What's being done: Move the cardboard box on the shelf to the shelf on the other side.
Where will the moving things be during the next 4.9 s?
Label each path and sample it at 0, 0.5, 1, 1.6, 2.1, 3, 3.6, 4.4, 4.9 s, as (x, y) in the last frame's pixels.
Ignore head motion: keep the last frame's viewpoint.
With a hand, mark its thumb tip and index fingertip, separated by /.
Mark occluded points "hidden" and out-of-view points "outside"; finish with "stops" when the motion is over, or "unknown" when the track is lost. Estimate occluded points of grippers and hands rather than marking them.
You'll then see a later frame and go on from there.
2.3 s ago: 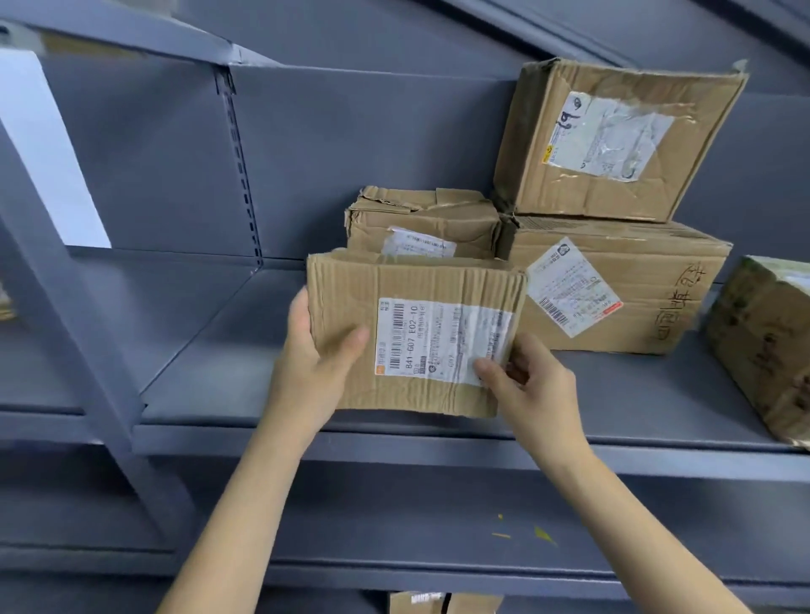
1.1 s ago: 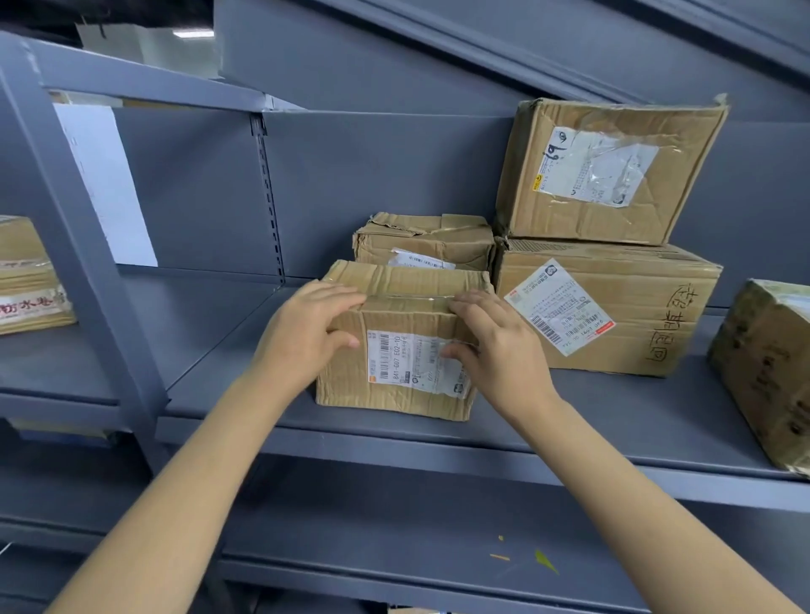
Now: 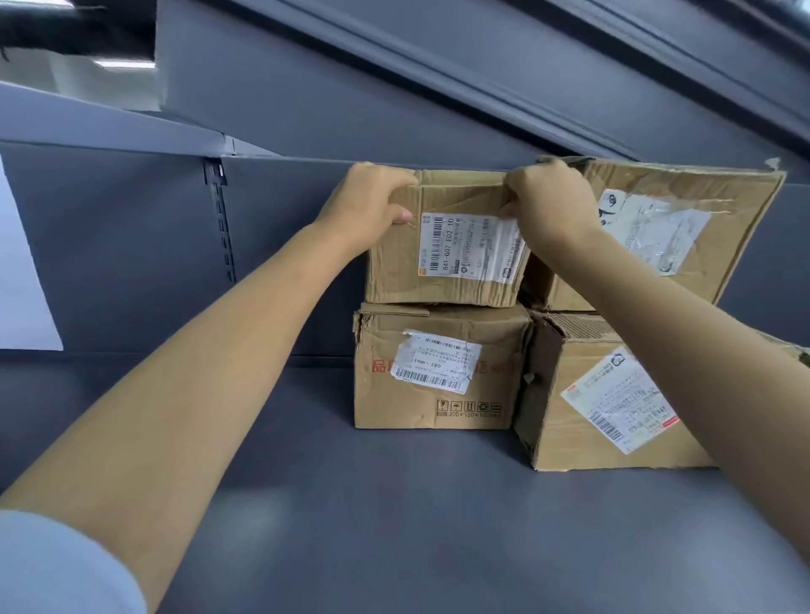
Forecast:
long cardboard box with green patterned tape: outside outside outside outside outside outside outside outside (428, 567)
left hand: (407, 214)/(415, 178) (417, 210)/(419, 184) (410, 216)/(411, 156) (686, 261)/(690, 250) outside outside outside outside/(557, 548) (314, 550)/(278, 471)
right hand: (526, 204)/(522, 200) (538, 199)/(527, 195) (514, 208)/(504, 162) outside outside outside outside outside (482, 521)/(514, 445)

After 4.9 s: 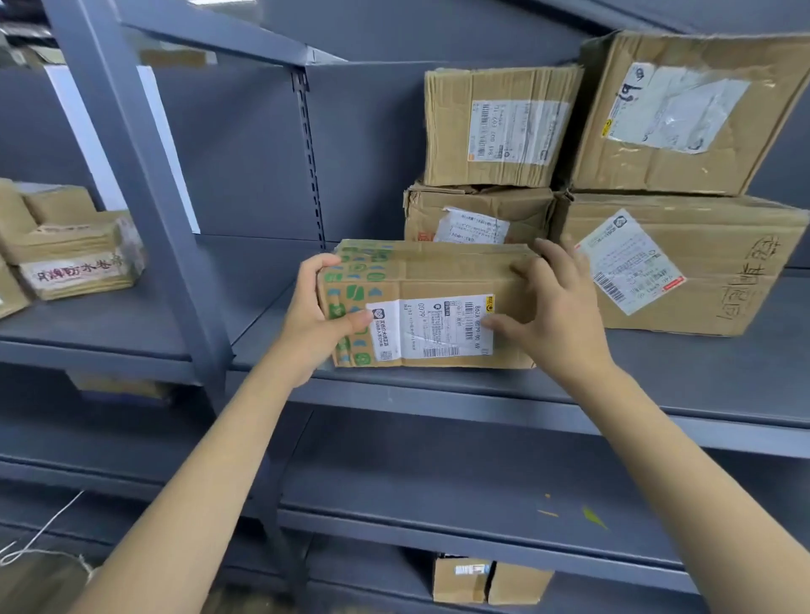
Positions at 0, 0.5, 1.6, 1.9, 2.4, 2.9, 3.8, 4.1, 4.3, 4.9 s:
long cardboard box with green patterned tape: (430, 306) (454, 282) (463, 282) stops
left hand: (367, 321)/(346, 264) (412, 294)/(384, 241) (419, 291)/(382, 259) (419, 297)/(361, 223) (206, 312)/(205, 270) outside outside outside outside outside
right hand: (483, 324)/(515, 278) (496, 296)/(529, 254) (506, 340)/(540, 260) (494, 295)/(527, 228) (273, 316)/(283, 266) (3, 380)/outside outside outside outside outside

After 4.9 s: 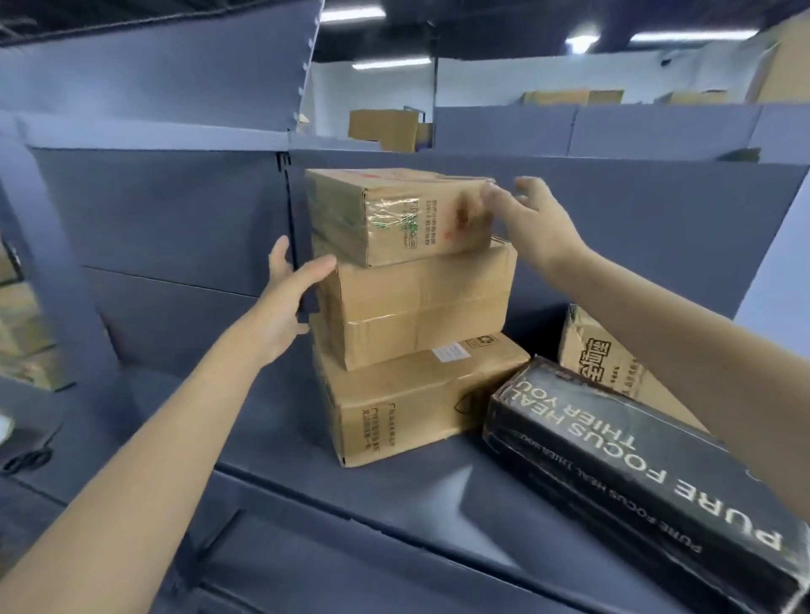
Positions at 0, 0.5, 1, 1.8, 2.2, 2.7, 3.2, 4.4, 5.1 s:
cardboard box with red stripe: (399, 213) (415, 208) (487, 220) outside outside hidden hidden hidden hidden
plain cardboard box with red-cornered shipping label: (418, 301) (437, 305) (462, 314) (498, 270) (735, 300) hidden hidden hidden hidden
left hand: (335, 254)/(285, 237) (361, 240)/(376, 257) (429, 238)/(391, 272) (377, 281)/(390, 250) (556, 291)/(537, 215) unknown
right hand: (484, 184)/(508, 180) (481, 167)/(491, 202) (586, 193)/(576, 210) outside unknown

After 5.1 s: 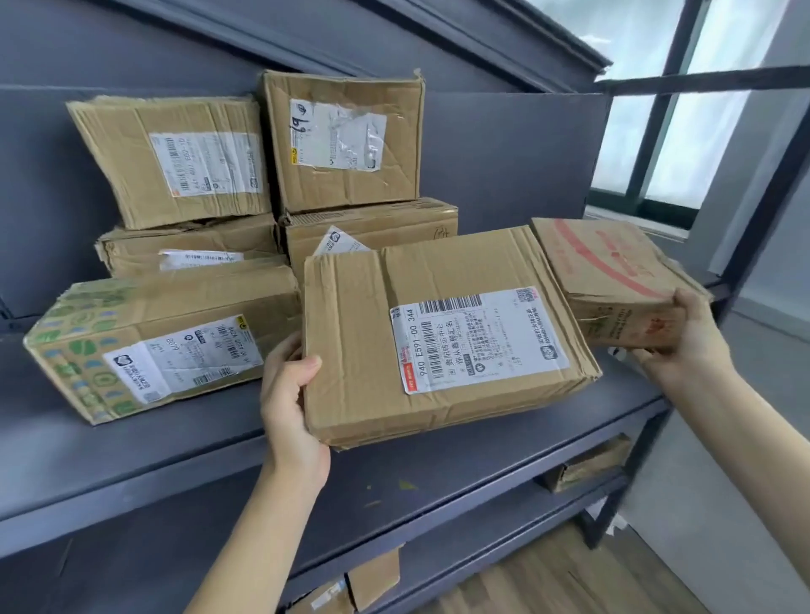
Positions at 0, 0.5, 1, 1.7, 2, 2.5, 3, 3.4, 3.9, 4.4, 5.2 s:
cardboard box with red stripe: (614, 281) (559, 264) (559, 264) (559, 264) (559, 264) (553, 266) (571, 274) (584, 279) (618, 279) (722, 114) (291, 125)
plain cardboard box with red-cornered shipping label: (443, 335) (447, 287) (435, 273) (412, 299) stops
left hand: (319, 361)/(317, 330) (345, 328)/(334, 301) (386, 307)/(330, 251) (354, 346)/(304, 300) (351, 341)/(305, 305) (352, 364)/(298, 326) (400, 367)/(378, 332) (468, 372)/(463, 350) (553, 350)/(557, 322) (609, 135)/(509, 23) outside
right hand: (672, 281)/(669, 300) (566, 254)/(564, 258) (485, 320)/(485, 273) (451, 330)/(468, 282) (446, 329)/(465, 280) (503, 294)/(520, 261) (562, 300)/(570, 285) (609, 270)/(631, 258) (669, 299)/(661, 286) unknown

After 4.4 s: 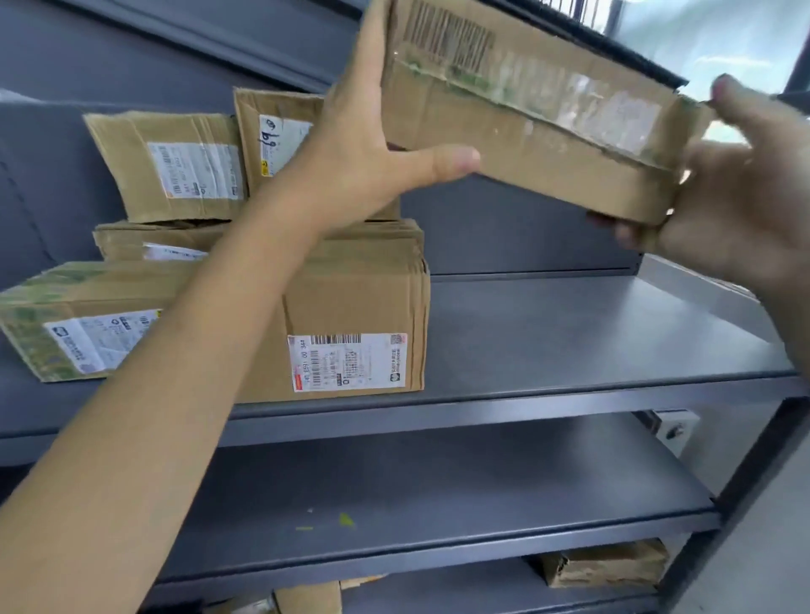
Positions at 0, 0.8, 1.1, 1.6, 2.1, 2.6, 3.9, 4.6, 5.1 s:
cardboard box with red stripe: (538, 108) outside outside outside outside (181, 114) (181, 129) (181, 129) hidden
left hand: (479, 143)/(379, 7) outside outside outside outside (228, 144)/(217, 133) (246, 150)/(202, 107) outside unknown

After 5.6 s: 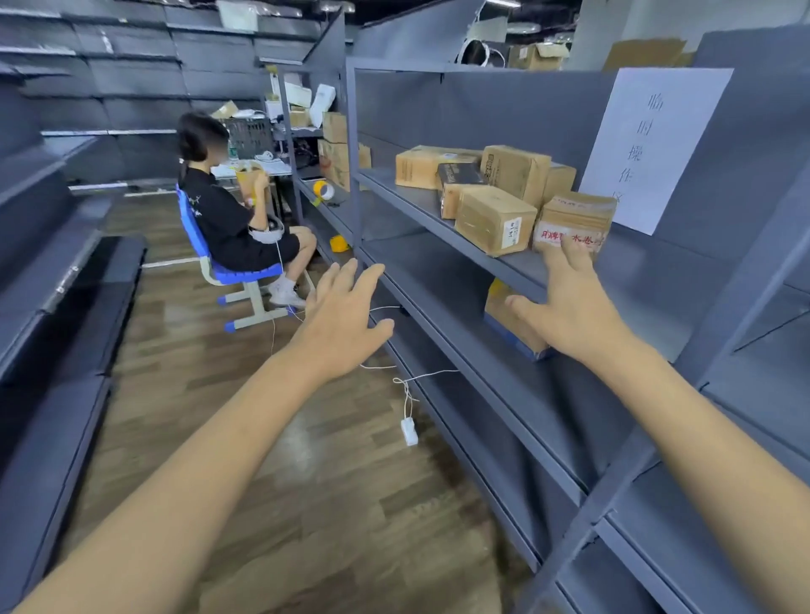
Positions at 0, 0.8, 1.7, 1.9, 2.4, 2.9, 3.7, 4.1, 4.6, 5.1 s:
flat cardboard box with small barcode sticker: (424, 166) (424, 166) (424, 166) (434, 166) (436, 159) (436, 108) (471, 123) (487, 205) (673, 354) outside
slim cardboard box with bold black Chinese lettering: (515, 173) (515, 173) (515, 173) (516, 181) (514, 176) (532, 123) (521, 188) (455, 416) outside outside
left hand: (387, 316)/(376, 261) (414, 158)/(403, 131) (406, 149)/(407, 162) (407, 150)/(406, 163) (422, 143)/(419, 154) (414, 107)/(414, 112) (424, 136)/(449, 144) (387, 260)/(432, 211) (523, 409)/(579, 318) (753, 539)/(754, 386)
right hand: (508, 296)/(529, 245) (511, 154)/(541, 126) (513, 175)/(538, 162) (518, 177)/(542, 158) (519, 171)/(540, 153) (528, 136)/(558, 122) (499, 229)/(539, 248) (409, 472)/(415, 588) outside unknown

